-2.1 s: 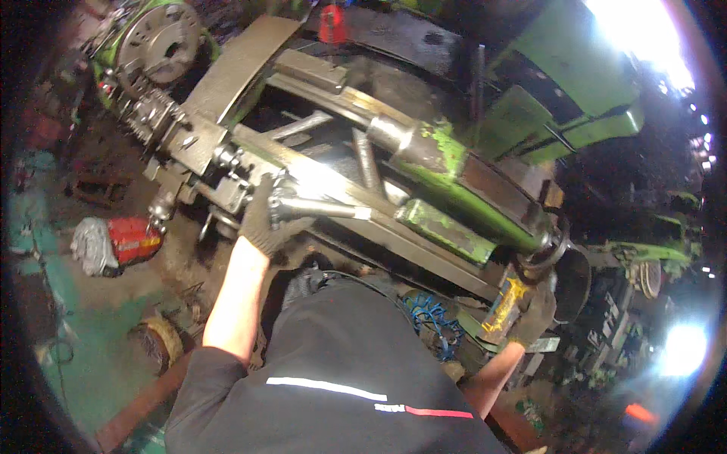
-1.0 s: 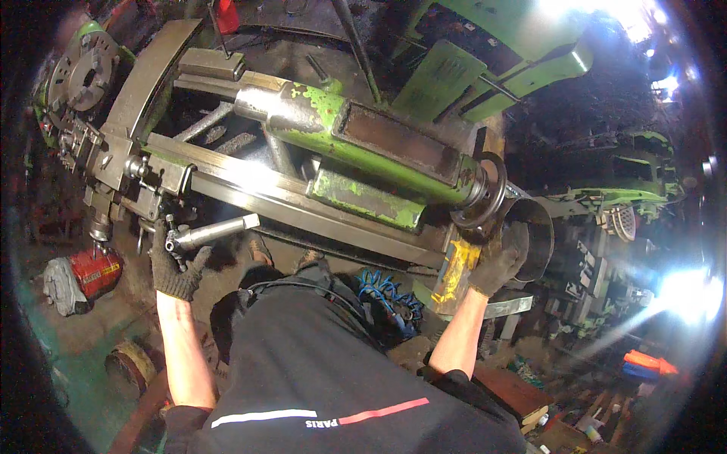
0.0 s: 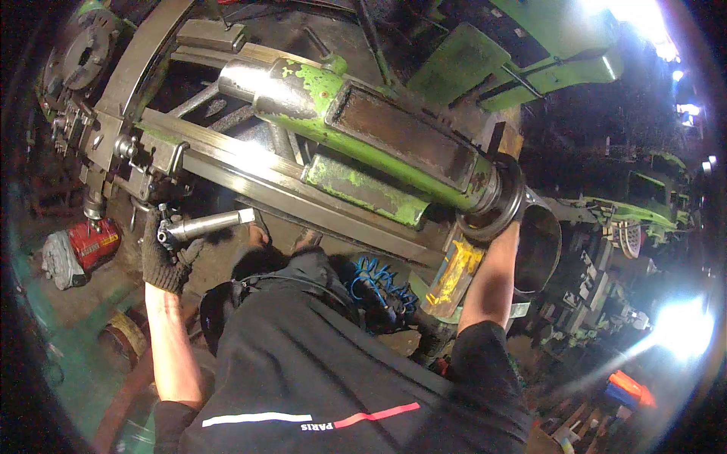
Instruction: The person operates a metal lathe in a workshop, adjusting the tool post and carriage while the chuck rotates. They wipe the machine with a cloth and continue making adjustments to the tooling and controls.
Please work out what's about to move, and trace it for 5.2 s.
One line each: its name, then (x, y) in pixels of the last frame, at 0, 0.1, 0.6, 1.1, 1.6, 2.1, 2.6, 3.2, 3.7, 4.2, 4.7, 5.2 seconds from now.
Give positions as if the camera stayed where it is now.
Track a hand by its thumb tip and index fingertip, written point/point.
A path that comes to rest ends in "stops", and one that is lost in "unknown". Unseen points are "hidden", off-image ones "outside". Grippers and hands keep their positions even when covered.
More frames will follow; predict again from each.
steel taper-shank tool holder: (199, 227) (200, 230) (205, 236) (220, 222) (195, 229) (178, 238) (184, 246) (193, 247) (205, 231) (188, 205) (161, 99) (189, 75)
left hand: (155, 209)/(168, 209) (158, 211)/(171, 210) (156, 214)/(177, 217) (171, 186)/(189, 189) (148, 206)/(167, 205) (181, 256)/(145, 219) (189, 266)/(156, 227) (201, 267)/(161, 230) (176, 241)/(176, 222) (195, 227)/(150, 192) (161, 116)/(125, 86) (183, 94)/(176, 59)
right hand: (510, 161)/(512, 153) (498, 165)/(499, 158) (506, 173)/(509, 166) (540, 315)/(545, 302) (520, 278)/(518, 258) (527, 262)/(534, 251) (529, 235)/(539, 224) (515, 183)/(521, 171) (493, 216)/(509, 201) (478, 192)/(494, 184) (504, 150)/(526, 155) (504, 159)/(518, 147)

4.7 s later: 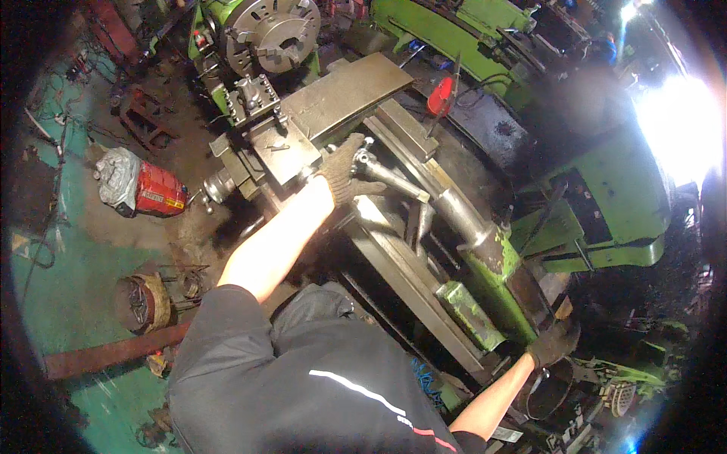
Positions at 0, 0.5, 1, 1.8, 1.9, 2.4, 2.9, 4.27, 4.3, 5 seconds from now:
steel taper-shank tool holder: (386, 176) (406, 169) (419, 176) (412, 183) (412, 181) (405, 175) (399, 166) (429, 190) (430, 188) (425, 184)
left hand: (376, 187)/(358, 135) (398, 183)/(394, 141) (404, 184)/(409, 143) (392, 183)/(401, 145) (392, 182)/(402, 144) (386, 176)/(395, 136) (382, 166)/(390, 128) (426, 166)/(427, 171) (426, 165)/(427, 169) (413, 166)/(419, 165)
right hand: (568, 319)/(577, 324) (561, 323)/(571, 317) (558, 317)/(566, 321) (556, 322)/(565, 323) (555, 322)/(564, 324) (555, 323)/(562, 325) (552, 328)/(559, 321) (546, 324)/(559, 320) (547, 321)/(559, 319) (546, 316)/(560, 313)

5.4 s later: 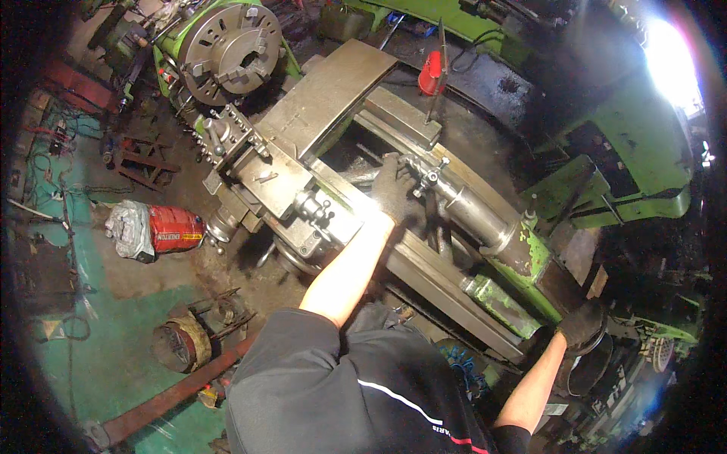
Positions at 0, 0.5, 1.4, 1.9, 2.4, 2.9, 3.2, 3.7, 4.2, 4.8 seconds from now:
left hand: (399, 161)/(405, 156) (423, 176)/(426, 158) (443, 198)/(446, 167) (422, 160)/(435, 168) (409, 192)/(415, 202) (430, 150)/(421, 141) (438, 158)/(433, 160) (453, 163)/(435, 149) (429, 181)/(421, 170) (412, 209)/(407, 182)

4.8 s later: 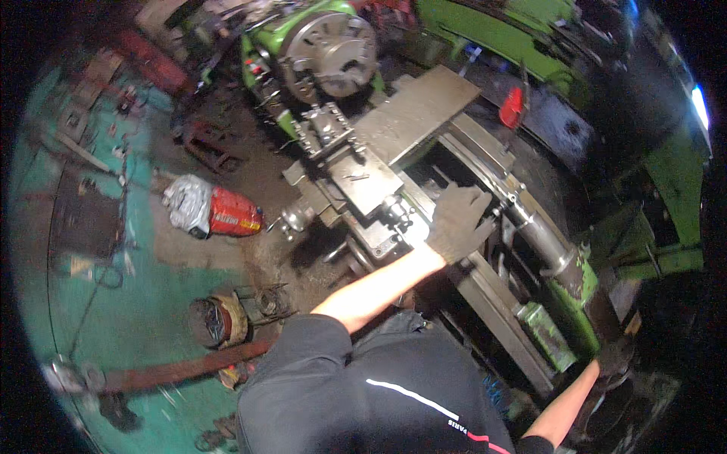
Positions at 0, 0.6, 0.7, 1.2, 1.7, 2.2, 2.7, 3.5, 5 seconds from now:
off-white cloth rag: hidden (265, 7) (265, 7) (265, 7) (265, 7) (265, 7) (265, 7) (274, 9) (247, 44)
left hand: (490, 225)/(490, 200) (314, 245)/(307, 232) (306, 243)/(299, 231) (261, 203)/(259, 198) (217, 188)/(215, 181) (209, 158)/(217, 158) (218, 89)/(220, 79) outside (248, 38)/(261, 34)
right hand: (625, 336)/(635, 331) (629, 316)/(637, 313) (626, 313)/(634, 308) (517, 300)/(526, 294) (449, 240)/(464, 227) (390, 210)/(413, 200) (267, 153)/(279, 150) (270, 107)/(279, 101) (220, 110)/(227, 111)

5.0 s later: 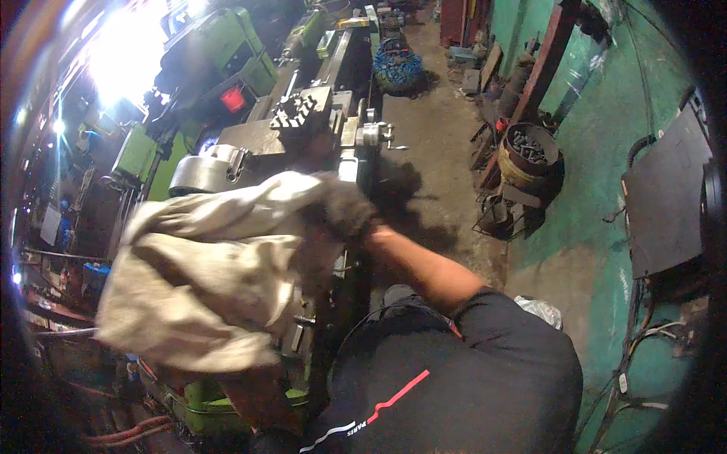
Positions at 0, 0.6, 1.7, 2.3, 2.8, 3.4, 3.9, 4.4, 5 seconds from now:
off-white cloth rag: (210, 272) (476, 166) (449, 190) (450, 169) (468, 111) (568, 120) (559, 138) (550, 146) (548, 158)
left hand: (199, 255)/(194, 243) (362, 219)/(348, 197) (441, 172)/(450, 161) (425, 174)/(421, 172) (478, 108)/(469, 107) (476, 112)/(472, 102) (405, 150)/(395, 145) (401, 177)/(390, 170) (398, 185)/(383, 187)
right hand: (325, 195)/(321, 179) (454, 164)/(451, 159) (453, 189)/(454, 174) (475, 135)/(471, 135) (487, 114)/(498, 101) (563, 124)/(570, 117) (553, 141)/(557, 136) (547, 137)/(546, 146) (550, 144)/(552, 148)

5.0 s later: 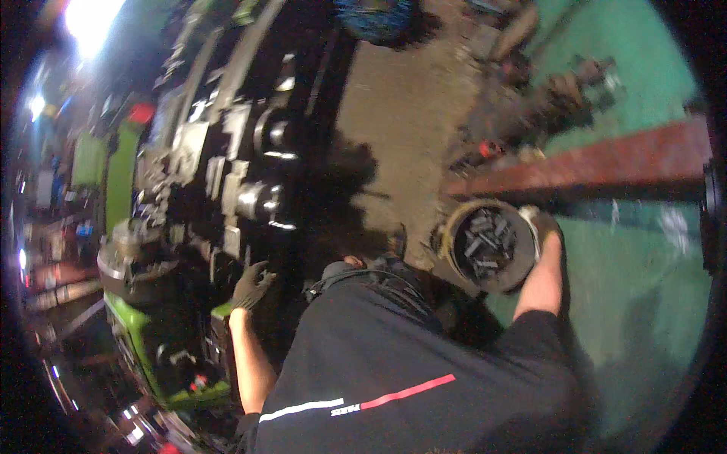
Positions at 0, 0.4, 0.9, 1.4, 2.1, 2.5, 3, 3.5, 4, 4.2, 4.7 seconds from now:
off-white cloth rag: (532, 222) (532, 242) hidden hidden hidden hidden hidden hidden hidden hidden hidden
metal hex key: hidden hidden hidden hidden hidden hidden hidden hidden (86, 353) (114, 303) (193, 164)
left hand: (272, 275)/(264, 263) (281, 294)/(274, 285) (259, 267)/(256, 260) (131, 261)/(123, 263) (107, 247)/(101, 270) (117, 253)/(106, 277) (109, 321)/(108, 322) (124, 336)/(123, 332) (92, 345)/(92, 345) (103, 311)/(107, 310) (184, 164)/(179, 166)
right hand: (544, 208)/(545, 212) (437, 173)/(436, 162) (294, 227)/(290, 218) (374, 184)/(374, 171) (135, 161)/(129, 144) (145, 166)/(144, 149) (154, 138)/(155, 120) (145, 147)/(153, 127) (137, 146)/(142, 131) (130, 173)/(125, 157) (210, 157)/(204, 150)

